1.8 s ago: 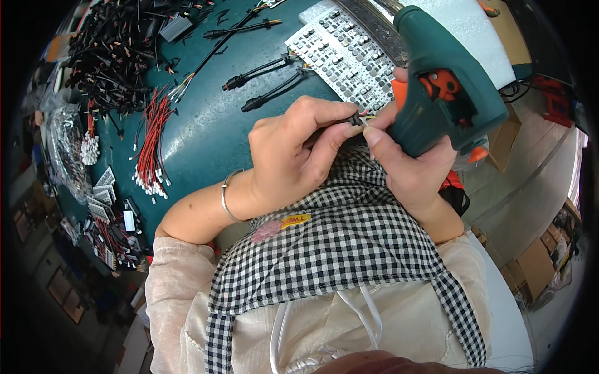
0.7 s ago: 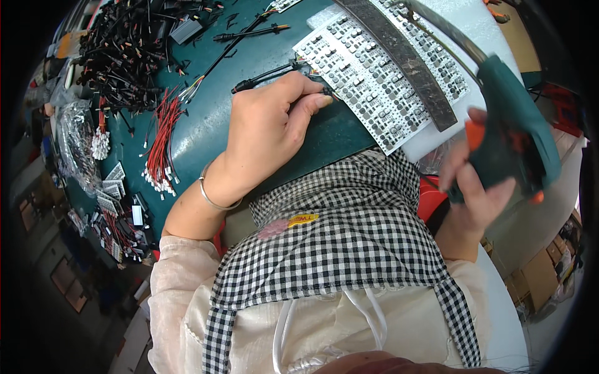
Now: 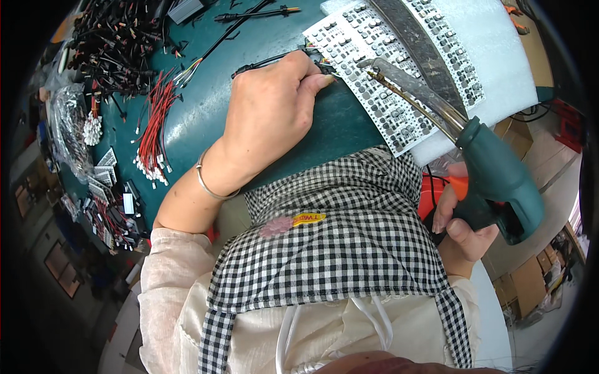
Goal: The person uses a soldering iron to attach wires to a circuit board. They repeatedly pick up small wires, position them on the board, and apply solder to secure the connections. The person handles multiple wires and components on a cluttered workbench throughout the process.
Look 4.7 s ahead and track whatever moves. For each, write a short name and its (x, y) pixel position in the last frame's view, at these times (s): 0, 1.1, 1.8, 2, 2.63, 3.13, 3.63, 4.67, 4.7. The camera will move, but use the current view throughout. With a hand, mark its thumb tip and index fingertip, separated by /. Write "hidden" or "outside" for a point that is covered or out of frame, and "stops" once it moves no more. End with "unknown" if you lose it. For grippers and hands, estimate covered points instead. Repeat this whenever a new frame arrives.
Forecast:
green soldering gun: (487, 157) (486, 139) (492, 146) (490, 148) (469, 136) (492, 141) (489, 146) (475, 152) (480, 151)
right hand: (451, 220)/(458, 162) (449, 199)/(459, 162) (457, 208)/(471, 151) (456, 205)/(469, 153) (434, 199)/(445, 150) (457, 205)/(468, 144) (453, 207)/(466, 153) (443, 208)/(456, 172) (448, 209)/(459, 169)

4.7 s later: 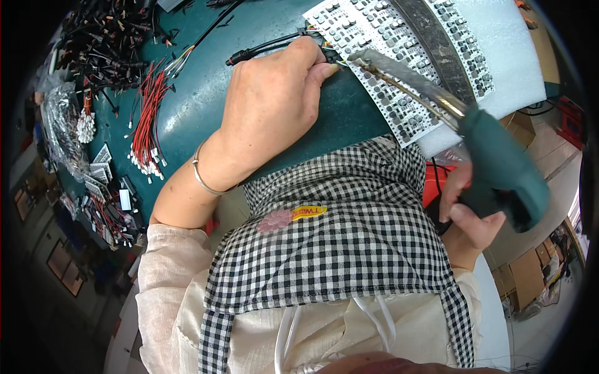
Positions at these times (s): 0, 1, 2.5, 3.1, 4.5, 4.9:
green soldering gun: (489, 145) (500, 149) (477, 154) (512, 155) (499, 160) (493, 163)
short black connector cable: (329, 57) (333, 58) (326, 67) (326, 69) (334, 59) (333, 56)
left hand: (324, 66)/(315, 65) (330, 70)/(317, 68) (340, 70)/(319, 64) (338, 66)/(317, 70) (313, 70)/(326, 65) (309, 68)/(321, 63)
right hand: (455, 203)/(466, 162) (465, 208)/(476, 154) (433, 209)/(452, 164) (467, 219)/(473, 156) (459, 216)/(472, 158) (455, 216)/(468, 161)

